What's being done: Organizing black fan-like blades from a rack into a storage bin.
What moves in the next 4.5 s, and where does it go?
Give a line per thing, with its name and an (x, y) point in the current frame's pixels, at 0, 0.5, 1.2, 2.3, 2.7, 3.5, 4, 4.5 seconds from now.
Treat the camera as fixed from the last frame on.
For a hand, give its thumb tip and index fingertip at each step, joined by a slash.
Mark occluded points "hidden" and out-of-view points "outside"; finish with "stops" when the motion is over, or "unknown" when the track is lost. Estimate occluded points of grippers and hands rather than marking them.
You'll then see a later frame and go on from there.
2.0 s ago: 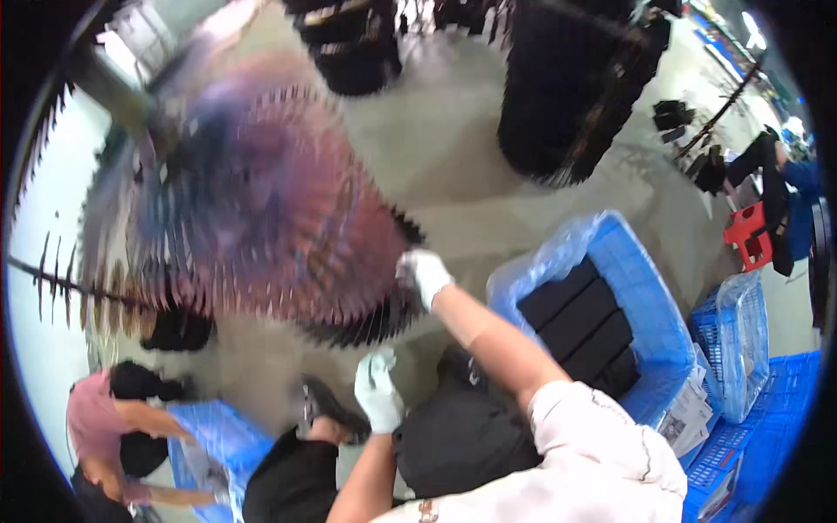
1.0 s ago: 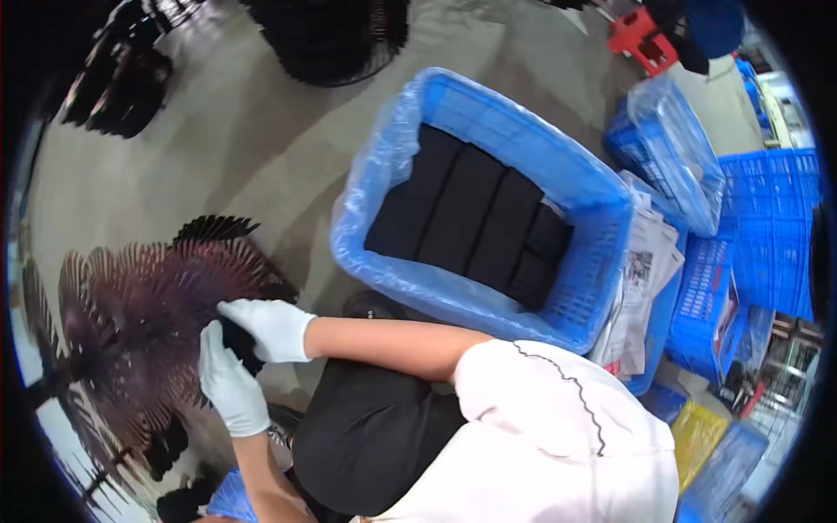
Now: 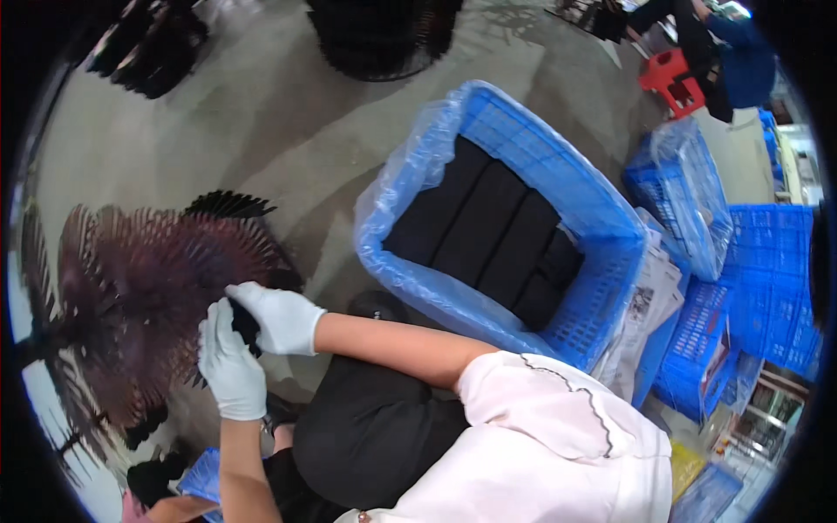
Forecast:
stack of flat black blades: (245, 326) (258, 315) (253, 319) (261, 318) (236, 333) (252, 322) (253, 332) (257, 325)
left hand: (234, 339)/(225, 305) (240, 299)/(196, 318) (231, 290)/(185, 311) (233, 301)/(192, 303) (211, 308)/(188, 297) (229, 302)/(183, 313) (232, 317)/(193, 309) (242, 306)/(196, 304)

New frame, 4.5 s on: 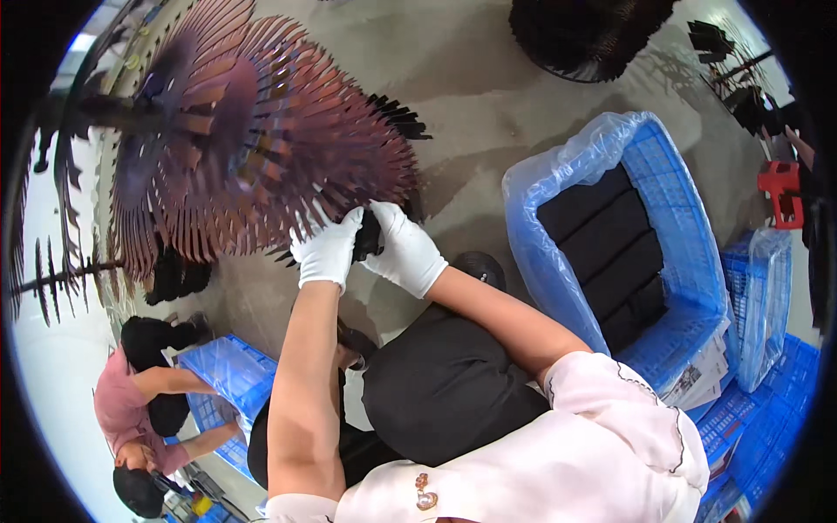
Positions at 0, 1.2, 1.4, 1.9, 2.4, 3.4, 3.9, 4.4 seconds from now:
stack of flat black blades: (369, 234) (360, 241) (364, 240) (378, 253) (345, 251) (353, 258) (564, 304) (691, 364)
left hand: (360, 211)/(308, 190) (350, 222)/(307, 197) (351, 217)/(307, 193) (341, 229)/(314, 202) (339, 224)/(295, 210) (322, 242)/(302, 220) (482, 289)/(475, 236) (660, 439)/(672, 351)
right hand: (370, 251)/(369, 205) (357, 258)/(363, 211) (358, 259)/(362, 214) (374, 269)/(377, 224) (348, 264)/(357, 219) (366, 276)/(366, 232) (571, 336)/(546, 239) (665, 423)/(705, 296)

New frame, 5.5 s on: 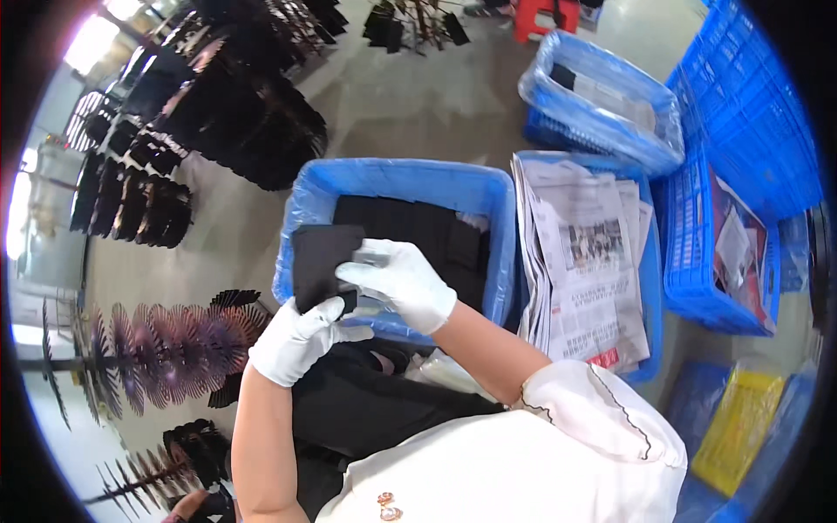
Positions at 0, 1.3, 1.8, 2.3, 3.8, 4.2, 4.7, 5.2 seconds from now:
stack of flat black blades: (326, 267) (395, 252) (384, 248) stops
left hand: (344, 299)/(353, 278) (388, 281)/(379, 259) (388, 270)/(374, 258) (386, 268)/(372, 256) (384, 267)/(372, 260) (385, 267)/(373, 258) (385, 268)/(374, 260) (387, 265)/(385, 266)
right hand: (351, 266)/(341, 256) (383, 259)/(391, 262) (485, 255)/(504, 251) (474, 259)/(493, 254) (482, 259)/(503, 252) (488, 263)/(507, 249) (489, 265)/(508, 260) (476, 266)/(499, 262)

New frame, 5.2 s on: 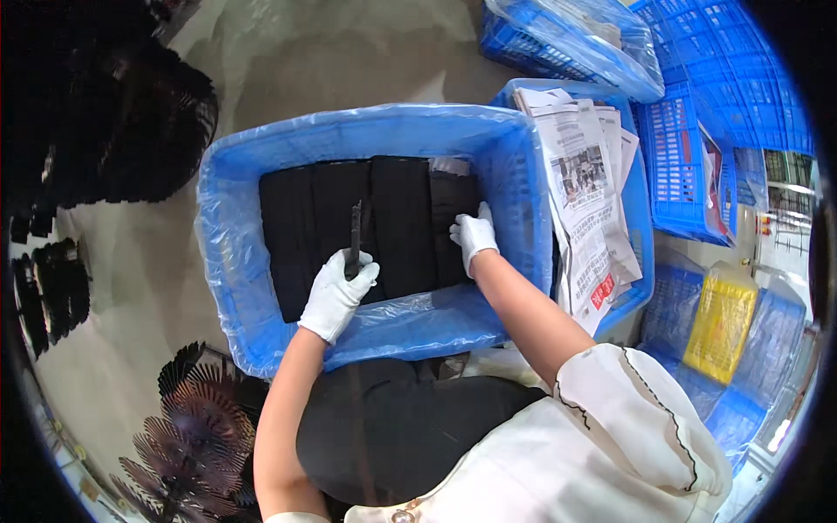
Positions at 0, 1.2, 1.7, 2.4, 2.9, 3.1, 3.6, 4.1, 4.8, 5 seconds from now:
stack of flat black blades: (354, 238) (475, 181) (478, 185) (479, 185) (482, 192) (486, 189) (482, 198) (479, 206) (489, 196) (491, 196)
left hand: (377, 269)/(366, 266) (475, 200)/(459, 196) (488, 204)/(472, 212) (490, 219)/(485, 224) (396, 180)/(395, 168) (227, 266)/(215, 239) (238, 263)/(217, 262) (239, 259)/(223, 263) stops
right hand: (461, 219)/(478, 206) (429, 227)/(440, 217) (432, 230)/(449, 220) (430, 229)/(454, 215) (440, 228)/(470, 211) (449, 225)/(474, 209) (486, 203)/(491, 170) (488, 229)/(487, 204) (490, 196)/(494, 191) (489, 195)/(493, 189)

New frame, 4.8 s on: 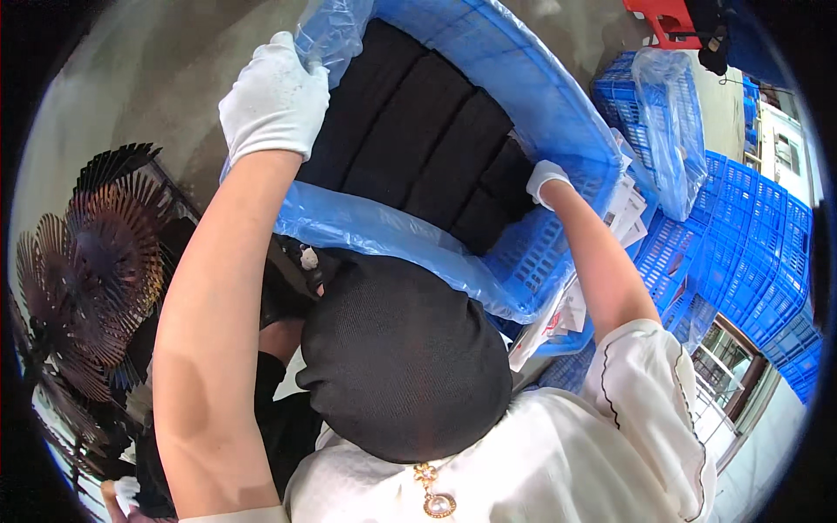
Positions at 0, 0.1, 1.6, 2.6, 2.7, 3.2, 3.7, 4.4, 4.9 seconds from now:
stack of flat black blades: (521, 190) (521, 190) (514, 205) (492, 221) (493, 221) (491, 221) (498, 215) (489, 224) (494, 221)
right hand: (524, 190)/(525, 188) (523, 189)/(525, 186) (520, 219)/(535, 210) (477, 237)/(468, 239) (476, 235)/(468, 236) (479, 231)/(479, 229) (485, 220)/(495, 215) (481, 242)/(476, 235) (483, 242)/(491, 230)

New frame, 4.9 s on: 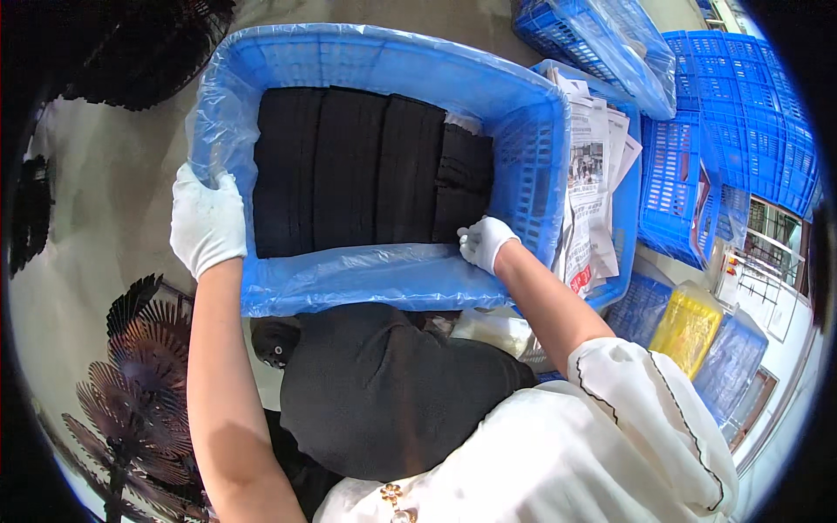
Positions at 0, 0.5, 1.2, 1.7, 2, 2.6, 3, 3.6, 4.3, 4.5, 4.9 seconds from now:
stack of flat black blades: (475, 207) (475, 209) (474, 211) (476, 202) (476, 200) (477, 197) (479, 197) (476, 189) stops
right hand: (471, 232)/(477, 216) (473, 235)/(471, 226) (465, 242)/(461, 240) (465, 227)/(479, 213) (469, 221)/(480, 210) (469, 217)/(480, 204) (472, 216)/(482, 205) (485, 202)/(489, 186) (476, 120)/(478, 119) (469, 120)/(476, 122) (463, 127)/(473, 124)

